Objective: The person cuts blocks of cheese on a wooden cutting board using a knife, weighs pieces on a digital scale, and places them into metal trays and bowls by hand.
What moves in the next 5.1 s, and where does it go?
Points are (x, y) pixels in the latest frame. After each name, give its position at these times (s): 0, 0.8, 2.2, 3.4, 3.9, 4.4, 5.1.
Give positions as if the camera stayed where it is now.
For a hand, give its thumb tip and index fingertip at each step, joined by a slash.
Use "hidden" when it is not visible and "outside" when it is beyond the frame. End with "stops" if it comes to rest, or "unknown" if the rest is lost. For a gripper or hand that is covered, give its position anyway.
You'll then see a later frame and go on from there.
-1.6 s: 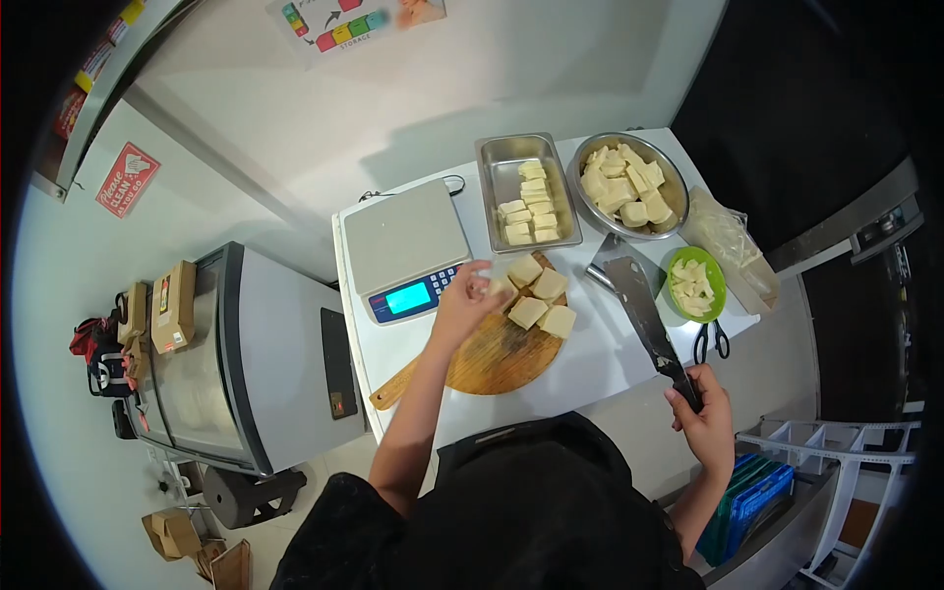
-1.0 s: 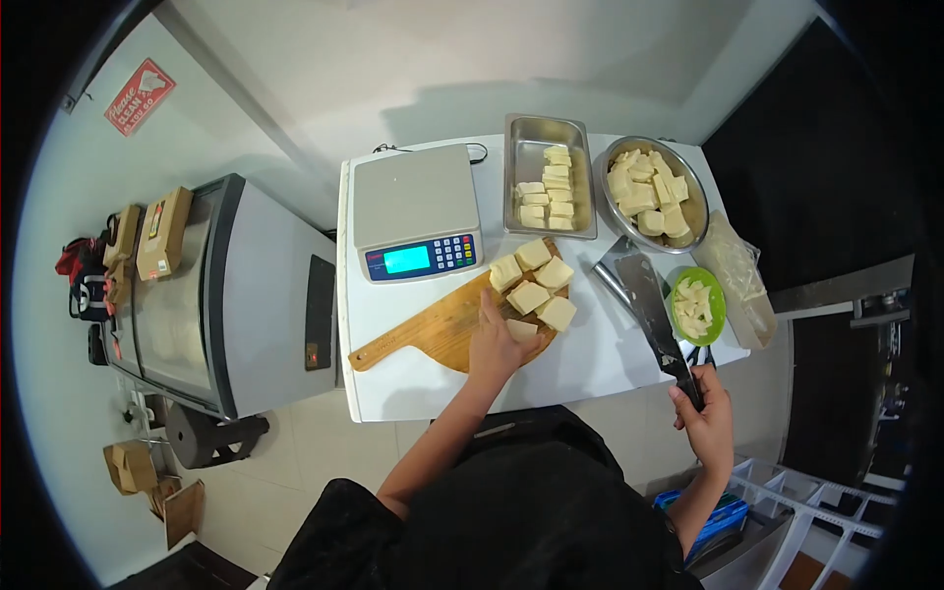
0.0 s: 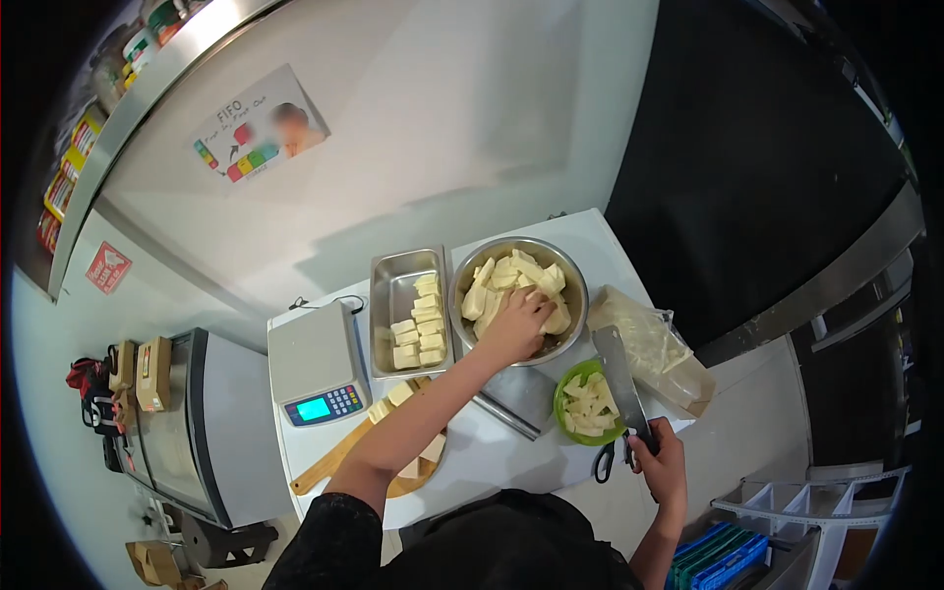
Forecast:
cleaver with black handle: (625, 391) (619, 362) (587, 356) (537, 367) (443, 438) (394, 464) (351, 468)
pale yellow cheese block: hidden hidden (525, 257) (374, 354) (300, 419) (338, 462) (337, 459)
left hand: (540, 337)/(551, 303) (558, 322)/(568, 294) (514, 260)/(525, 247) (369, 339)/(377, 343) (296, 416)/(303, 414) (343, 477)/(328, 447) (350, 472)/(327, 435)
right hand: (631, 439)/(638, 437) (629, 409)/(636, 407) (602, 400)/(610, 396) (561, 419)/(567, 413) (470, 484)/(478, 477) (411, 510)/(420, 507) (364, 505)/(374, 501)

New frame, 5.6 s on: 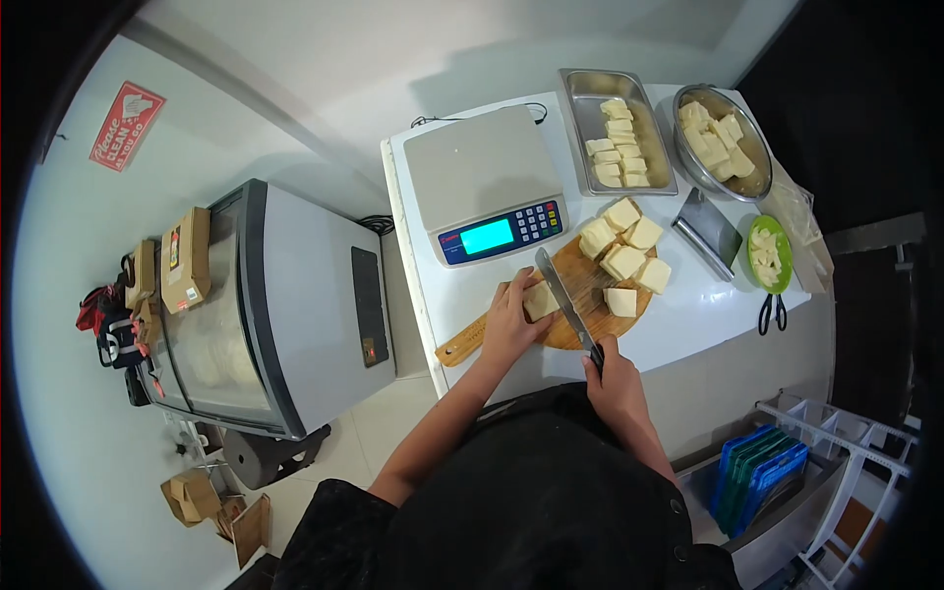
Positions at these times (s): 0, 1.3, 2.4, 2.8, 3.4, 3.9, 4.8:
cleaver with black handle: (568, 307) (569, 305) (608, 319) (595, 313) (578, 307) (554, 317) (595, 294)
pale yellow cheese block: (540, 301) (532, 296) (530, 268) (488, 256) (432, 242) (393, 233) (546, 317)
narrow cheese slice: hidden hidden (581, 292) (562, 278) (485, 165) stops
left hand: (554, 315)/(530, 268) (546, 296)/(511, 275) (553, 290)/(543, 248) (577, 301)/(564, 273) (505, 177)/(491, 162) (409, 222)/(395, 210) (540, 334)/(529, 295)
right hand: (586, 359)/(600, 352) (587, 358)/(603, 351) (657, 343)/(658, 326) (643, 334)/(641, 320) (633, 332)/(631, 316) (606, 345)/(607, 330) (619, 340)/(633, 332)

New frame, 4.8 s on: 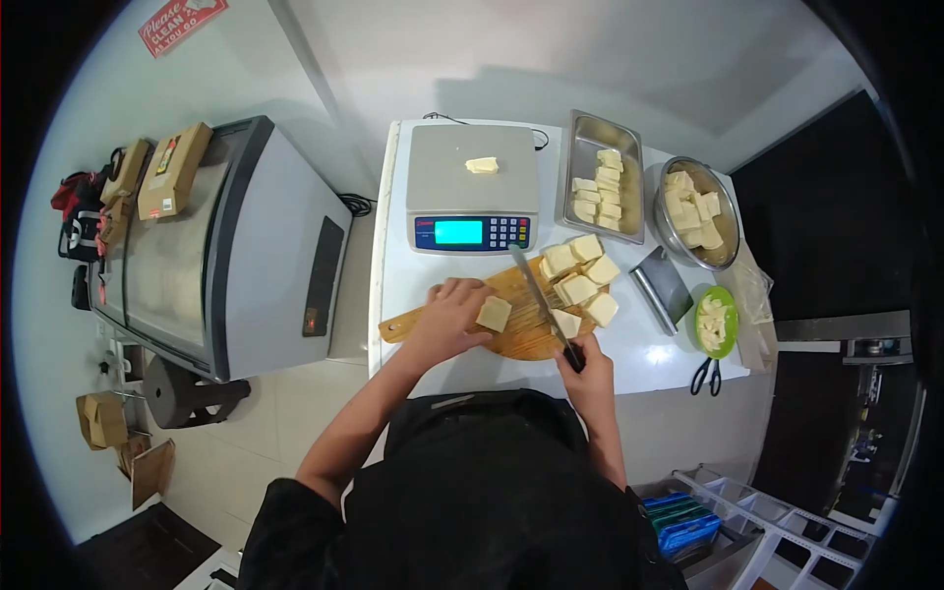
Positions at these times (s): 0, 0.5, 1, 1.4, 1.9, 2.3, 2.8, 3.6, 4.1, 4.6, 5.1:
cleaver with black handle: (544, 305) (554, 331) (540, 333) (530, 321) (537, 323) (542, 316) (536, 316) (536, 306) (539, 224) (516, 206) (542, 350)
pale yellow cheese block: (494, 314) (503, 304) (505, 301) (479, 297) (469, 304) (447, 292) (447, 306) (454, 165) (454, 173) stops
narrow cheese slice: (481, 165) (481, 165) (481, 165) (481, 165) (481, 165) (481, 165) (481, 165) (481, 165) (486, 166) (488, 157) (503, 306)
left hand: (484, 329)/(484, 290) (509, 320)/(511, 292) (516, 306)/(503, 285) (506, 310)/(495, 269) (479, 321)/(468, 274) (457, 308)/(452, 274) (455, 321)/(451, 298) (471, 163)/(462, 145) (485, 163)/(481, 155) (490, 169)/(488, 151) (510, 317)/(501, 296)
right hand: (556, 353)/(570, 349) (561, 375)/(569, 382) (554, 369)/(560, 378) (547, 359)/(551, 368) (552, 364)/(558, 370) (554, 361)/(561, 366) (548, 362)/(553, 363) (548, 350)/(552, 353) (545, 249)/(544, 266) (528, 232)/(530, 251) (566, 383)/(571, 399)

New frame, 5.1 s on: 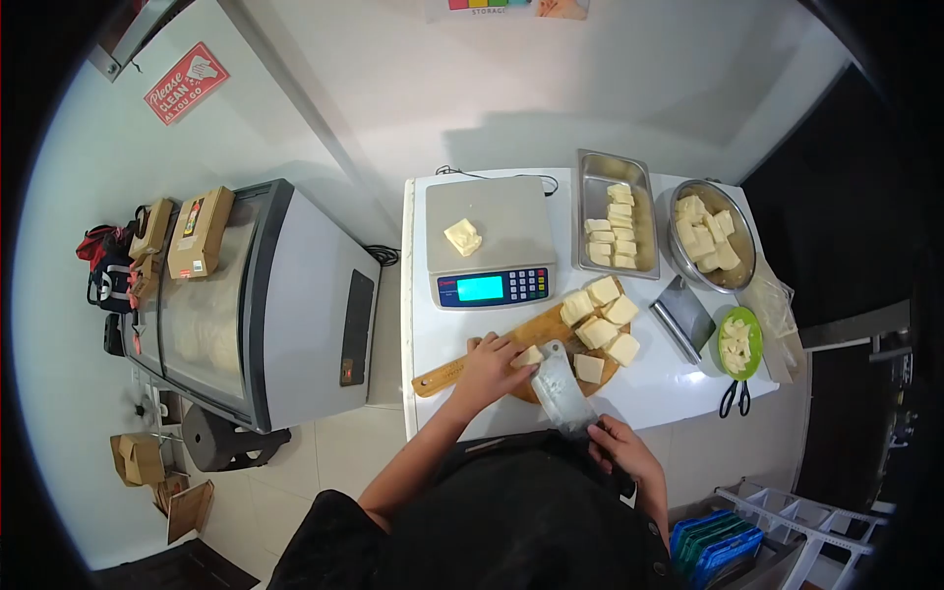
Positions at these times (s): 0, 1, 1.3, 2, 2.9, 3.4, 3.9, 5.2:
cleaver with black handle: (565, 397) (563, 385) (585, 416) (584, 399) (581, 380) (541, 370) (530, 369) (565, 396)
pale yellow cheese block: (463, 237) (463, 237) (463, 237) (468, 235) (501, 348) (510, 365) stops
left hand: (533, 368)/(523, 348) (537, 353)/(533, 332) (538, 369)/(540, 346) (461, 252)/(470, 228) (508, 360)/(497, 343) (518, 377)/(505, 349) (512, 376)/(500, 353) (504, 366)/(490, 337)
right hand: (589, 426)/(595, 440) (585, 419)/(590, 432) (606, 450)/(611, 460) (602, 442)/(608, 446) (593, 426)/(602, 427) (558, 414)/(570, 407) (554, 412)/(564, 404) (586, 440)/(595, 436)

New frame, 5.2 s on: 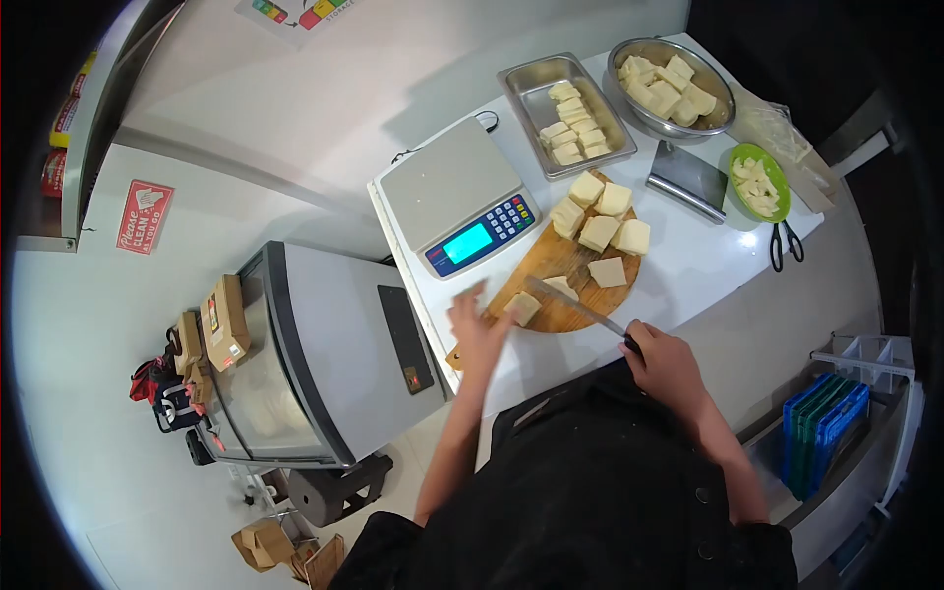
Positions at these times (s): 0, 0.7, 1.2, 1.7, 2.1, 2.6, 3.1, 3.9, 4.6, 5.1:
cleaver with black handle: (583, 310) (594, 332) (599, 329) (620, 314) (665, 312) (633, 289) (624, 278) (579, 264) (486, 302) hidden
narrow cheese slice: (559, 286) (559, 286) (552, 285) (553, 284) (554, 285) (530, 240) (437, 189) (436, 198) stops
left hand: (516, 306)/(490, 284) (568, 318)/(564, 313) (561, 284)/(552, 281) (559, 283)/(550, 268) (562, 293)/(558, 267) (522, 232)/(524, 227) (442, 195)/(422, 189) (443, 349)/(434, 341) (507, 291)/(553, 280) unknown
right hand: (626, 349)/(634, 341) (651, 338)/(651, 333) (656, 333)/(654, 325) (674, 331)/(673, 318) (683, 330)/(688, 319) (676, 321)/(680, 310) (666, 307)/(672, 295) (618, 304)/(627, 298) (558, 350)/(538, 288) unknown

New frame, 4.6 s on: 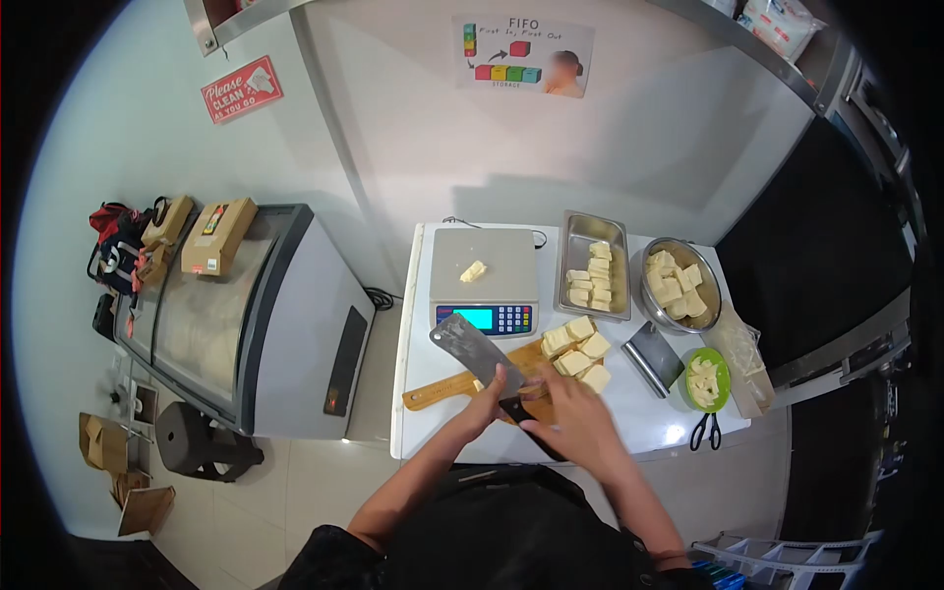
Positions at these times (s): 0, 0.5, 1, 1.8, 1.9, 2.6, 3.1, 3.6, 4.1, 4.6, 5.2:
cleaver with black handle: (487, 364) hidden hidden (495, 361) (503, 360) (516, 304) (531, 286) (519, 293) (660, 298) (666, 299) (560, 394)
narrow cheese slice: (474, 271) (474, 271) (474, 271) (474, 271) (474, 271) (474, 271) (473, 271) (474, 267) (584, 242) (580, 266) (583, 260)

